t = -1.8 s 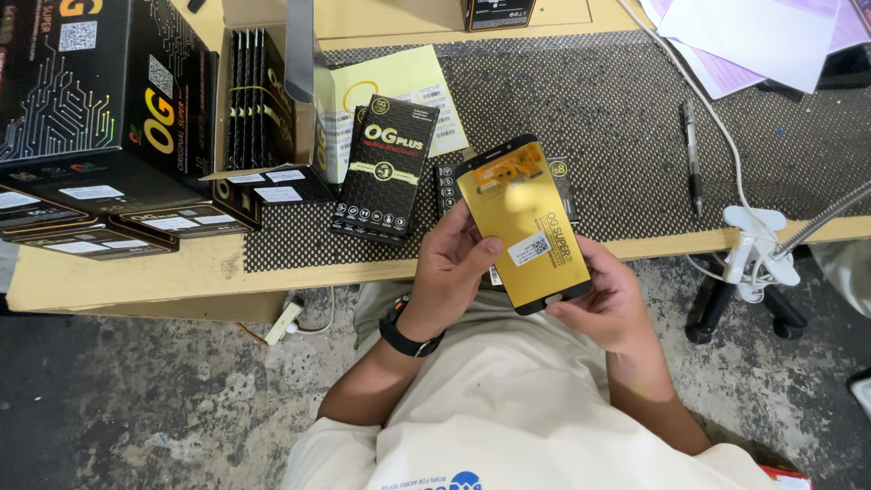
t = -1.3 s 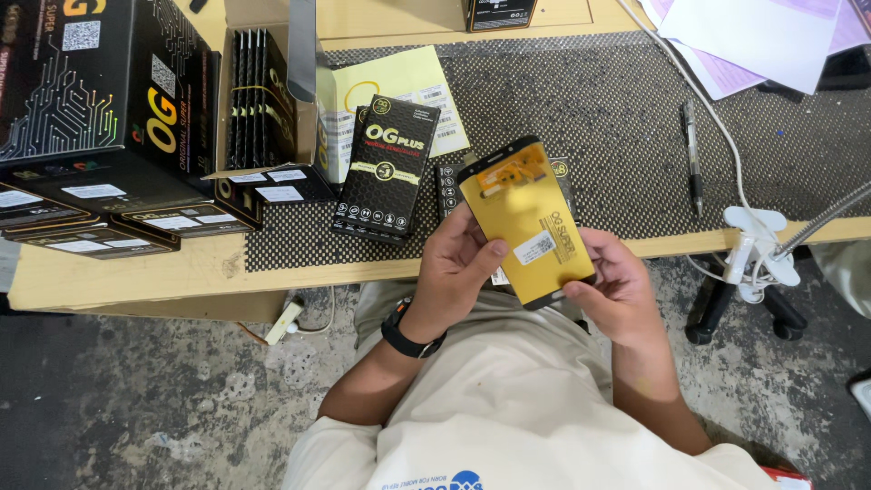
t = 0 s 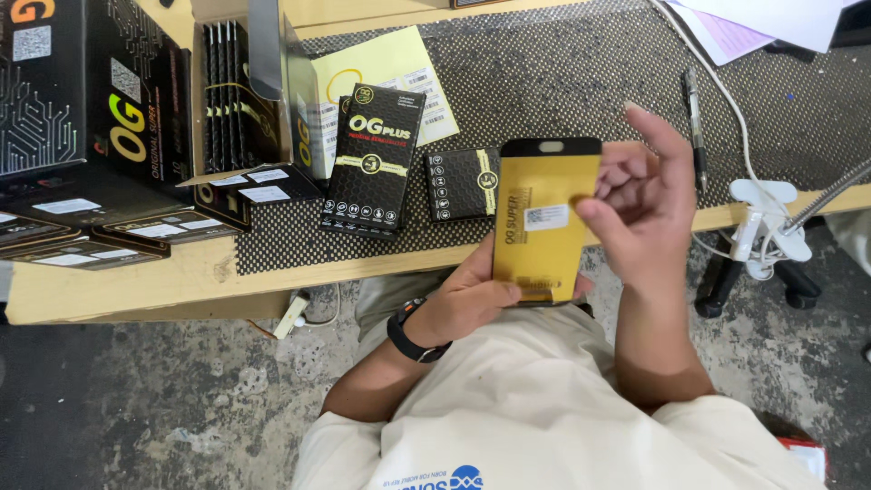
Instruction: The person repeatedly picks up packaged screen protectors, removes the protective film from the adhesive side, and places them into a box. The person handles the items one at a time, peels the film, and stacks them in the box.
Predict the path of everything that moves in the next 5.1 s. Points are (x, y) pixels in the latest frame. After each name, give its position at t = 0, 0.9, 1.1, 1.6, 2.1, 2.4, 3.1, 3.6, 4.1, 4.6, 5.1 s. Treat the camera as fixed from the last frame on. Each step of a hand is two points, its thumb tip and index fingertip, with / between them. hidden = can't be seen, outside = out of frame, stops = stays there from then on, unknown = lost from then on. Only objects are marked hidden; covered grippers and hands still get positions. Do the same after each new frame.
phone display panel with gold back: (543, 222) (483, 196) (484, 196) (490, 204) (480, 206) (478, 212) (489, 216) (491, 216) (488, 215) (500, 203) (549, 181)
left hand: (523, 295)/(550, 229) (487, 312)/(493, 204) (484, 308)/(493, 203) (486, 312)/(494, 200) (492, 319)/(515, 234) (489, 322)/(526, 248) (495, 325)/(537, 266) (493, 322)/(528, 244) (491, 321)/(516, 224) (506, 320)/(522, 202) (524, 318)/(541, 186)
right hand: (580, 201)/(635, 124) (526, 305)/(513, 304) (525, 307)/(513, 304) (527, 312)/(511, 305) (525, 313)/(518, 327) (532, 313)/(526, 333) (540, 315)/(521, 317) (536, 318)/(525, 328) (538, 321)/(517, 317) (556, 318)/(535, 324) (610, 335)/(578, 347)

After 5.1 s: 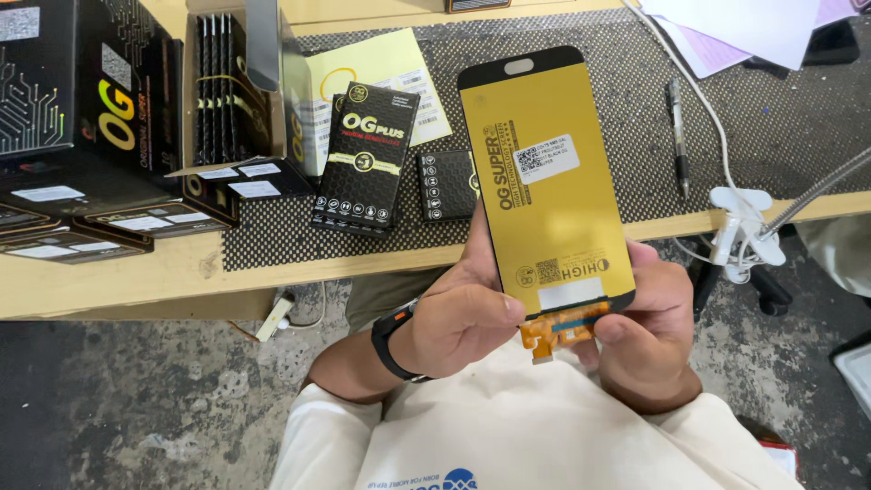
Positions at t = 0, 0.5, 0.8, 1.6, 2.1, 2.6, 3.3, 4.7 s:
phone display panel with gold back: (546, 182) (525, 169) (512, 178) (511, 184) (506, 187) (532, 176) (538, 178) (562, 194)
left hand: (520, 316)/(537, 188) (536, 321)/(528, 189) (550, 336)/(555, 212) (545, 340)/(522, 217) (544, 343)/(531, 218) (515, 293)/(529, 181) (518, 294)/(536, 182) (546, 316)/(561, 221)
right hand: (605, 330)/(572, 344) (609, 314)/(644, 297) (612, 317)/(623, 289) (607, 319)/(613, 292) (609, 316)/(613, 291) (603, 328)/(606, 296) (591, 318)/(607, 302) (608, 311)/(604, 286)

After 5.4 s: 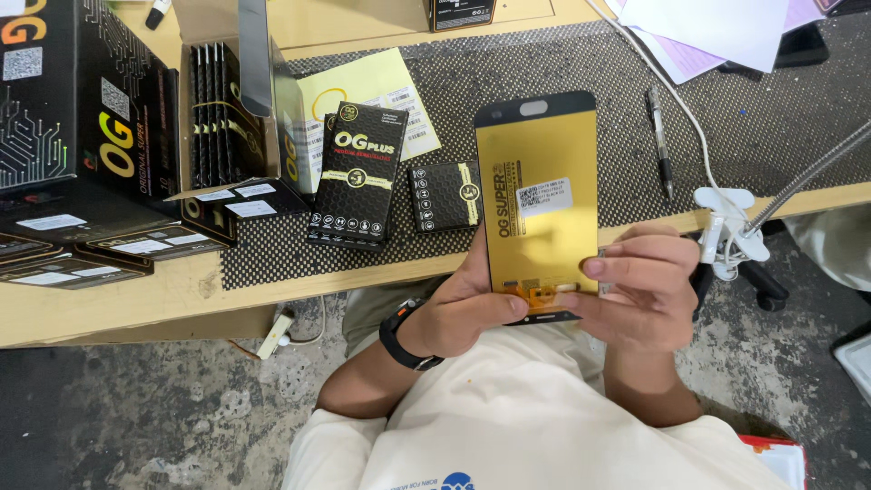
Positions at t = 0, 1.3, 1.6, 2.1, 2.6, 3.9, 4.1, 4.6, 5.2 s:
phone display panel with gold back: (539, 207) (537, 140) (533, 143) (522, 137) (518, 138) (590, 252) (605, 267) (626, 283) (605, 279)
clear protective film printed OG Plus: hidden (537, 140) (533, 143) (512, 165) (536, 300) (588, 350) (600, 364) (612, 384) (595, 380)
left hand: (531, 322)/(534, 208) (513, 241)/(509, 214) (514, 239)/(500, 220) (506, 241)/(493, 218) (501, 242)/(489, 224) (482, 317)/(508, 250) (485, 338)/(506, 260) (499, 356)/(501, 278) (488, 354)/(493, 270)
right hand: (552, 293)/(566, 307) (588, 98)/(599, 72) (598, 83)/(602, 79) (523, 203)/(527, 210) (623, 349)/(619, 345) (678, 330)/(683, 338) (683, 322)/(704, 348) (748, 345)/(728, 367) (694, 338)/(705, 368)

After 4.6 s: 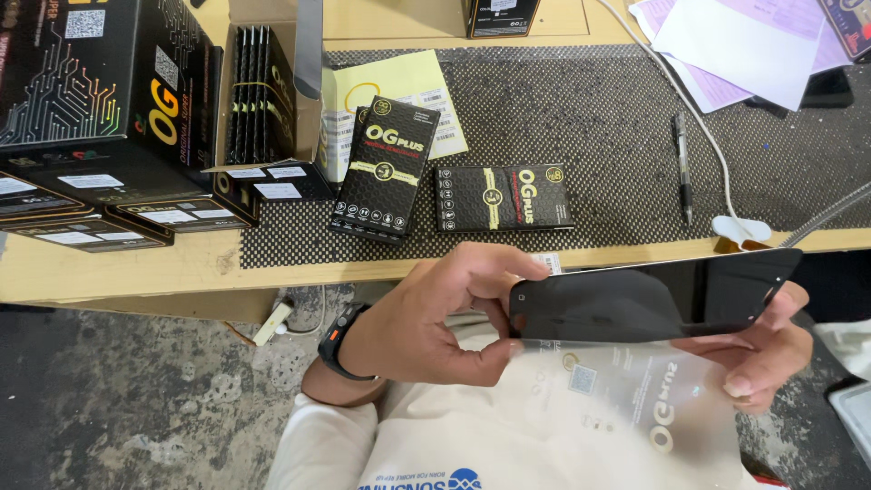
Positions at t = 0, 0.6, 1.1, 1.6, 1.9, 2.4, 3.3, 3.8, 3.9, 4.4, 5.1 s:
phone display panel with gold back: (651, 298) (631, 291) (624, 275) (611, 264) (588, 262) (584, 259) (537, 234) (537, 233) (536, 233) (540, 230) (558, 248)
clear protective film printed OG Plus: (629, 396) (614, 390) (610, 375) (594, 356) (566, 358) (553, 352) (525, 325) (546, 309) (544, 309) (540, 305) (561, 249)
left hand: (522, 356)/(535, 278) (513, 352)/(526, 270) (499, 321)/(525, 250) (500, 314)/(515, 235) (471, 306)/(477, 235) (463, 296)/(462, 226) (438, 286)/(428, 213) (438, 289)/(429, 220) (438, 290)/(430, 219) (435, 283)/(431, 212) (455, 281)/(456, 214)
right hand: (764, 372)/(741, 393) (712, 360)/(721, 390) (705, 361)/(710, 376) (695, 361)/(688, 357) (664, 357)/(664, 356) (652, 344)/(666, 364) (643, 335)/(639, 320) (662, 319)/(652, 305) (659, 320)/(650, 307) (658, 319)/(650, 308) (669, 266)/(677, 260)

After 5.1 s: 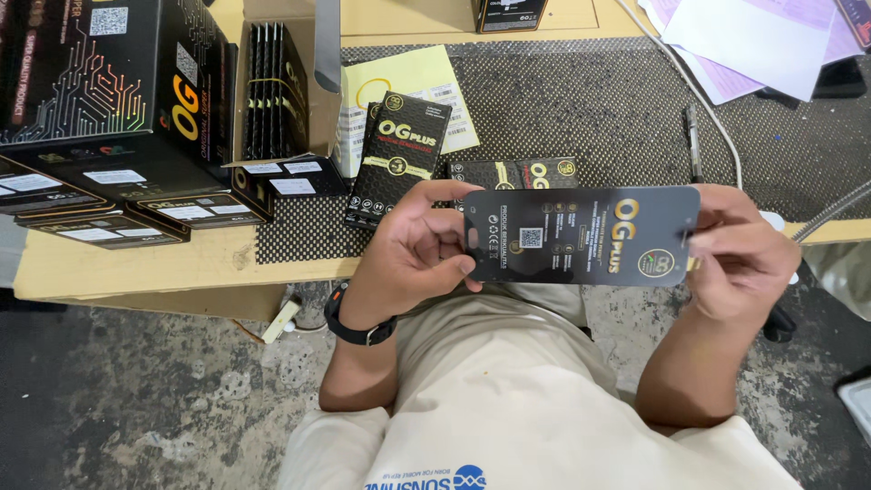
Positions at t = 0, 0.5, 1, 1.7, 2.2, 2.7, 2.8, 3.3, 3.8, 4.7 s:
phone display panel with gold back: (580, 235) (587, 249) (576, 235) (578, 239) (588, 258) (581, 221) (588, 219) (595, 206) (607, 195) (618, 266)
clear protective film printed OG Plus: (582, 237) (588, 250) (576, 233) (581, 208) (602, 276) (582, 221) (589, 219) (596, 206) (598, 215) (617, 361)
left hand: (476, 270)/(477, 202) (491, 270)/(515, 203) (486, 222)/(511, 226) (495, 228)/(495, 253) (507, 247)/(508, 271) (495, 249)/(516, 232) (499, 253)/(520, 233) (514, 251)/(531, 232) (525, 265)/(531, 226) (498, 342)/(505, 285)
right hand: (692, 253)/(701, 246) (696, 283)/(693, 266) (678, 248)/(675, 237) (699, 199)/(699, 194) (718, 298)/(725, 303) (721, 266)/(718, 226) (699, 260)/(702, 215) (700, 199)/(700, 192) (712, 214)/(720, 214) (739, 332)/(746, 345)

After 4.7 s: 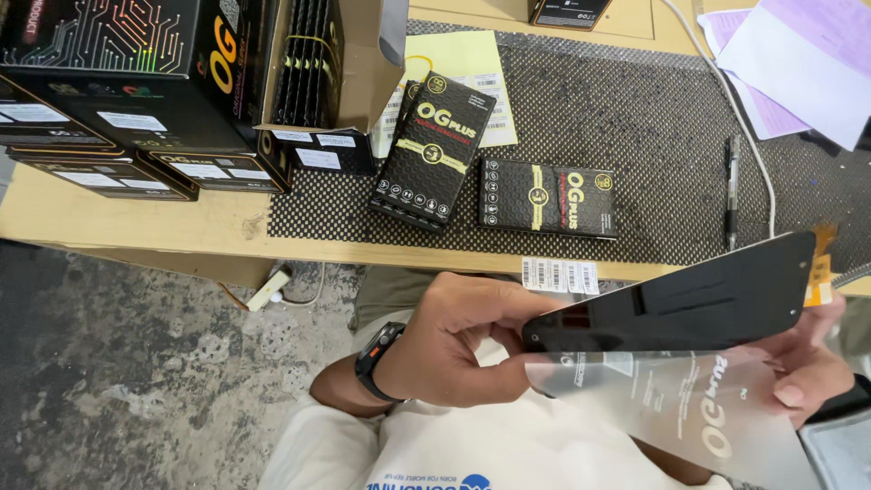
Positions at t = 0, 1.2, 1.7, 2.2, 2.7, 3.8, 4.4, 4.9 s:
phone display panel with gold back: (674, 302) (626, 221) (626, 214) (601, 164) (615, 179) (627, 202) (597, 227) (590, 228)
clear protective film printed OG Plus: (660, 402) (626, 221) (626, 214) (601, 164) (615, 179) (627, 202) (597, 227) (590, 228)
left hand: (547, 368)/(564, 309) (541, 258)/(554, 225) (548, 255)/(556, 221) (575, 251)/(559, 217) (589, 265)/(571, 229) (585, 274)/(572, 232) (549, 224)/(590, 238) (553, 225)/(581, 237)
right hand: (781, 386)/(784, 399) (681, 297)/(680, 281) (749, 227)/(743, 172) (588, 239)/(585, 214) (629, 221)/(597, 238) (616, 240)/(615, 224) (580, 264)/(585, 242) (574, 262)/(577, 245)

